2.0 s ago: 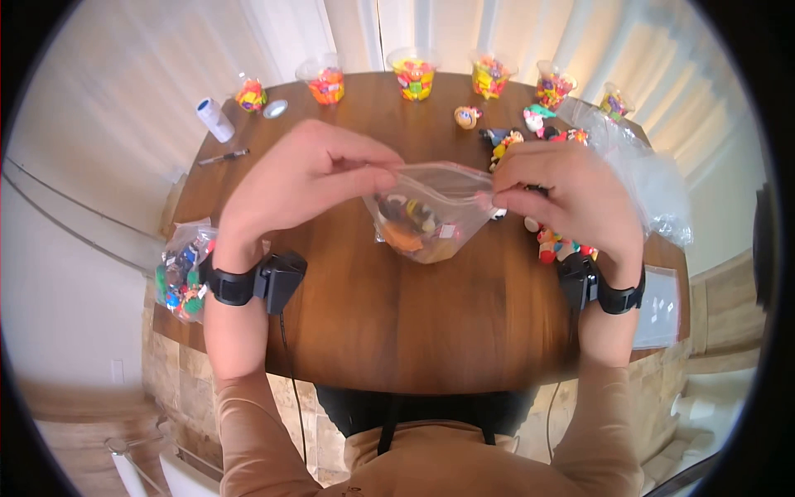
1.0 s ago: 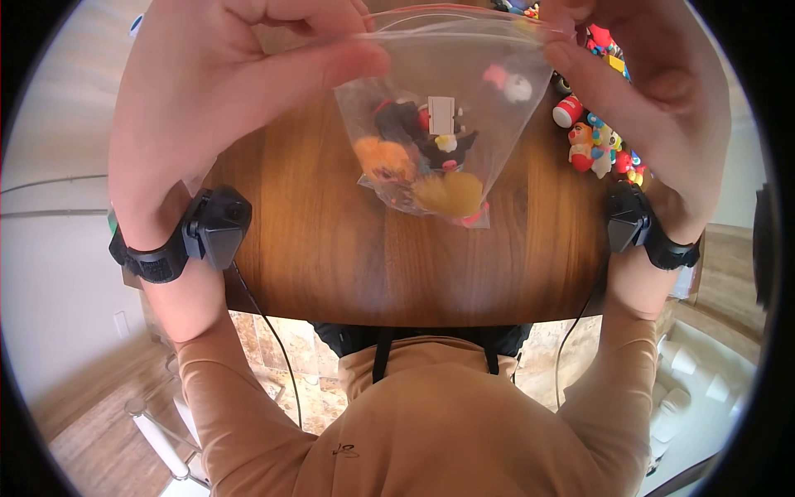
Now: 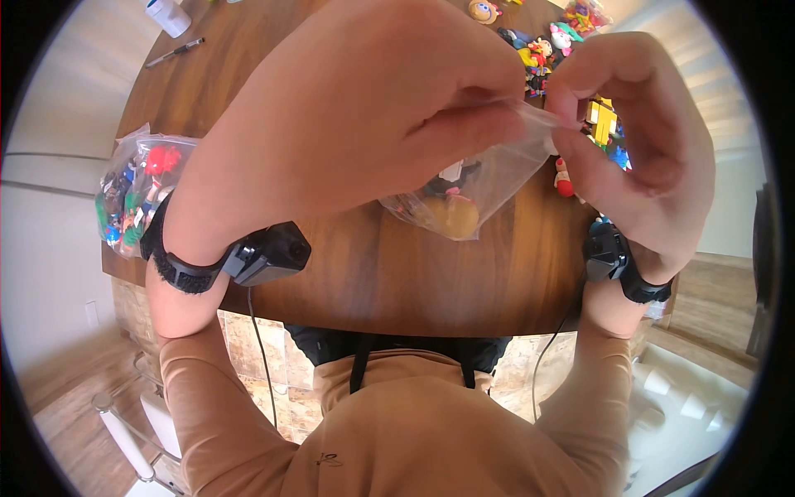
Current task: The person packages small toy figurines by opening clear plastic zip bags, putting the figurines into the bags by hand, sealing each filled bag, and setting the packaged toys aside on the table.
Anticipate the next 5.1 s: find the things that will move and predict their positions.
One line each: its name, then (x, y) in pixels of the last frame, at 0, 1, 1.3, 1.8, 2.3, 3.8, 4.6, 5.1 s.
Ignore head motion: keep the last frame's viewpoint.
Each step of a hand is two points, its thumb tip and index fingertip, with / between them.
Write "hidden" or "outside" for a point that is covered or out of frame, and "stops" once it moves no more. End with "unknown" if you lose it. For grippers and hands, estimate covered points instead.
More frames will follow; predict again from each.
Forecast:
clear zip bag of figurines with orange, tan and red toys: (462, 180) (458, 192) (459, 192) (454, 192) (455, 190) (471, 147) (469, 218) (473, 142)
left hand: (496, 124)/(491, 108) (510, 141)/(502, 125) (514, 143)/(506, 123) (501, 137)/(495, 116) (514, 131)/(514, 108) (507, 149)/(516, 148) (488, 124)/(495, 125) (484, 132)/(500, 129)
right hand: (572, 143)/(570, 83) (555, 145)/(565, 136) (558, 152)/(563, 141) (551, 149)/(556, 138) (556, 150)/(565, 139) (559, 166)/(566, 149) (565, 157)/(559, 137) (556, 161)/(564, 148)

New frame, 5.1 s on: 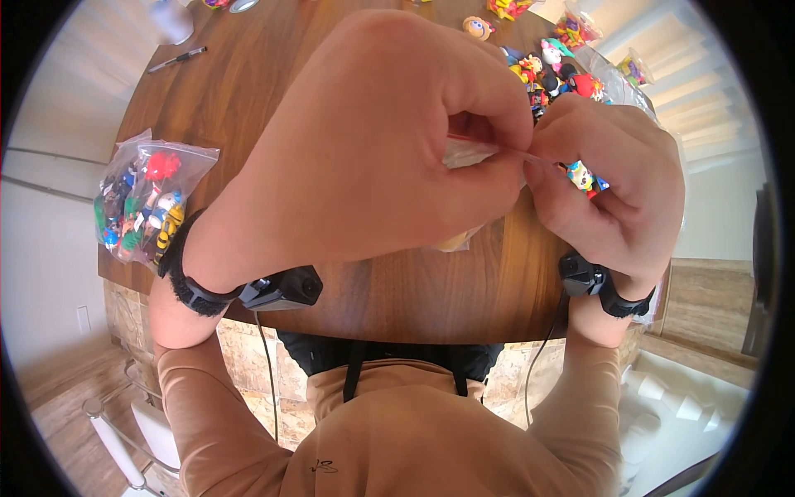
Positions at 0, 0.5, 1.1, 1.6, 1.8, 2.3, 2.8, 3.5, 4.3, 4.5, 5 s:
clear zip bag of figurines with orange, tan and red toys: (465, 157) (464, 159) (484, 162) (488, 165) (497, 164) (497, 148) (488, 132) (504, 166) (505, 171) (507, 171) (516, 166)
left hand: (475, 148)/(489, 145) (467, 151)/(482, 146) (404, 141)/(414, 113) (394, 163)/(428, 134) (404, 169)/(454, 150) (354, 166)/(363, 138) (342, 146)/(348, 108) (444, 105)/(464, 74) (436, 120)/(454, 94) (433, 122)/(452, 97) (458, 121)/(476, 100)
right hand: (541, 174)/(547, 161) (546, 177)/(557, 164) (596, 144)/(596, 141) (597, 134)/(593, 123) (597, 134)/(594, 124) (607, 121)/(604, 108) (590, 114)/(587, 124) (569, 130)/(574, 127) (550, 122)/(555, 116) stops

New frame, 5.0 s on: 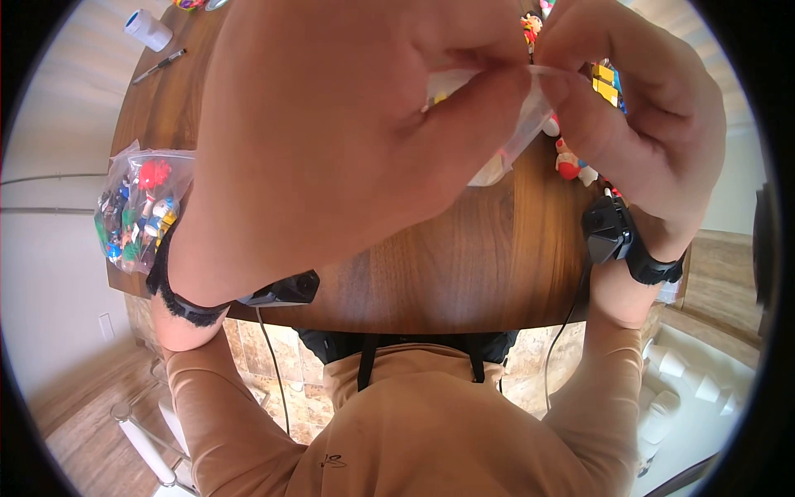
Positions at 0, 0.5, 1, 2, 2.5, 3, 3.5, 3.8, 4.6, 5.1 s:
clear zip bag of figurines with orange, tan and red toys: (512, 139) (457, 92) (457, 96) (453, 121) (432, 126) (406, 108) (413, 120) (448, 130) (212, 165) (130, 208)
left hand: (436, 90)/(454, 61) (444, 107)/(469, 80) (465, 80)/(495, 66) (408, 63)/(412, 51) (347, 79)/(351, 67) (274, 76)/(275, 68) (264, 94)/(273, 80) (284, 114)/(292, 80) (185, 260)/(184, 96) (101, 201)/(99, 183)
right hand: (546, 79)/(556, 75) (561, 87)/(559, 66) (563, 91)/(556, 79) (577, 87)/(586, 83) (582, 95)/(594, 91) (577, 76)/(591, 81) (581, 86)/(594, 90) (600, 105)/(612, 105) (676, 87)/(655, 71) (640, 77)/(621, 53)

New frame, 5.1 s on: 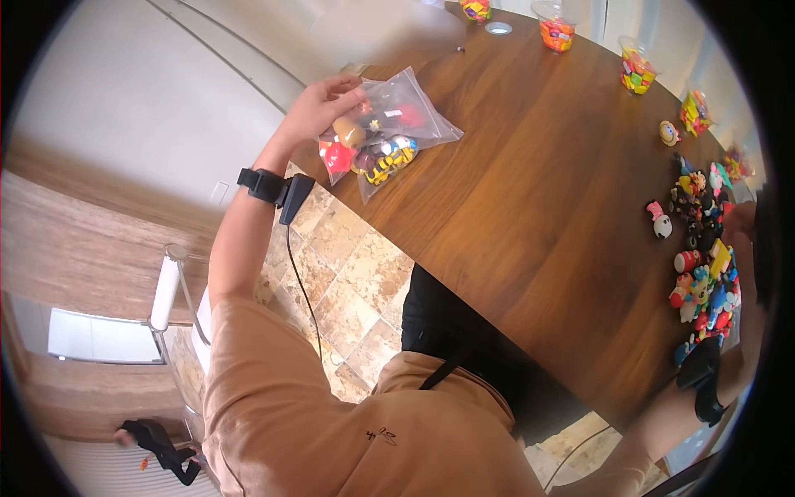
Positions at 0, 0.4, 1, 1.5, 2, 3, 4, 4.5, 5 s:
clear zip bag of figurines with orange, tan and red toys: (376, 122) (385, 117) (372, 109) (378, 106) (394, 119) (385, 125) (372, 119) stops
clear zip bag: hidden hidden hidden hidden hidden (687, 428) hidden (654, 189) (652, 198)
left hand: (365, 97)/(358, 86) (374, 145)/(377, 98) (390, 86)/(385, 67) (404, 116)/(404, 92) (422, 116)/(413, 104) (386, 102)/(392, 81) (607, 312)/(631, 258) (614, 202)/(621, 207) (611, 221)/(612, 221)
right hand: (737, 233)/(732, 213) (736, 225)/(734, 200) (737, 224)/(736, 199) (739, 222)/(737, 195) unknown

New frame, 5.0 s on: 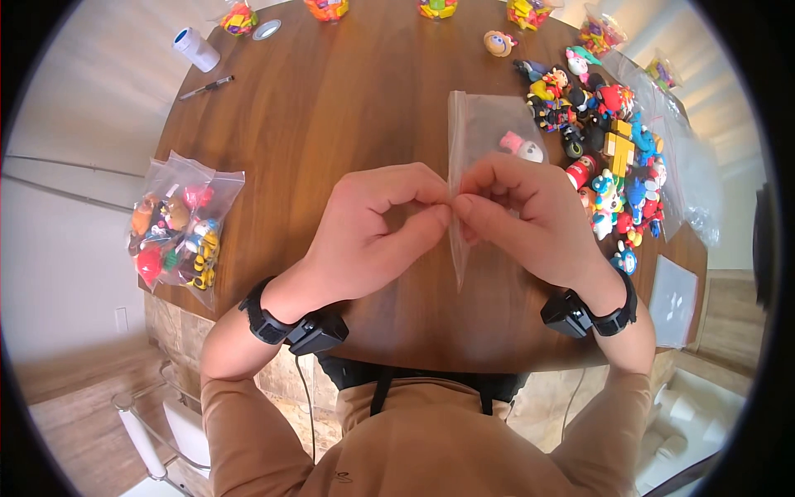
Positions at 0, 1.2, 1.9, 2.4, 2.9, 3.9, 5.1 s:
clear zip bag: (494, 155) (366, 138) (392, 153) (374, 181) (413, 156) (365, 171) (381, 170)
panda figurine in pink outfit: (523, 148) (522, 150) (462, 198) (454, 204) (439, 195) hidden hidden
left hand: (444, 217)/(447, 213) (389, 190)/(376, 194) (417, 197)/(421, 189) (435, 209)/(442, 203) (362, 151)/(369, 136) (414, 205)/(410, 208) (295, 110)/(301, 104)
right hand: (461, 205)/(457, 205) (534, 173)/(528, 142) (487, 225)/(468, 187) (458, 224)/(463, 199) (483, 215)/(471, 205) (613, 217)/(602, 181) (401, 190)/(386, 173)

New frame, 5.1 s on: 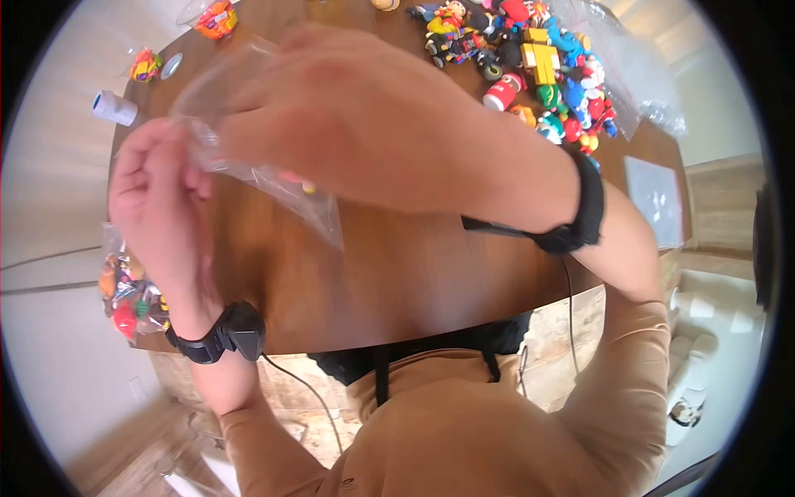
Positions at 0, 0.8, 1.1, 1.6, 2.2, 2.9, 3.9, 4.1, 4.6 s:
clear zip bag: (273, 155) (347, 174) (336, 168) (328, 168) (341, 182) (328, 163) (366, 179) (377, 171) (372, 182)
panda figurine in pink outfit: hidden (301, 150) (293, 150) (296, 151) (300, 152) hidden (317, 164) (311, 158) (314, 153)
multicolored big-eyed figurine: hidden (277, 198) (264, 203) (270, 202) (277, 200) hidden (296, 207) hidden hidden
red and white can-shaped figurine: (503, 92) (494, 101) (487, 93) (364, 164) (346, 180) hidden (369, 171) (377, 170) hidden
orange and red figurine: (523, 117) (523, 117) (523, 117) (514, 131) (502, 149) (353, 206) hidden hidden (358, 213)
white cat figurine in green outfit: (550, 128) (550, 128) (550, 128) (550, 128) (550, 128) (550, 128) (531, 148) (464, 210) (372, 189)
left hand: (178, 132)/(182, 125) (392, 220)/(389, 222) (382, 208)/(382, 208) (326, 174)/(331, 162) (392, 228)/(390, 229) (323, 195)/(324, 179) (403, 236)/(403, 236) (383, 225)/(381, 215) (309, 194)/(308, 181)
right hand: (279, 165)/(260, 155) (514, 104)/(499, 95) (498, 96)/(479, 82) (410, 160)/(369, 134) (519, 179)/(491, 135) (380, 214)/(351, 177) (559, 170)/(529, 140) (503, 228)/(473, 183) (522, 147)/(503, 124)

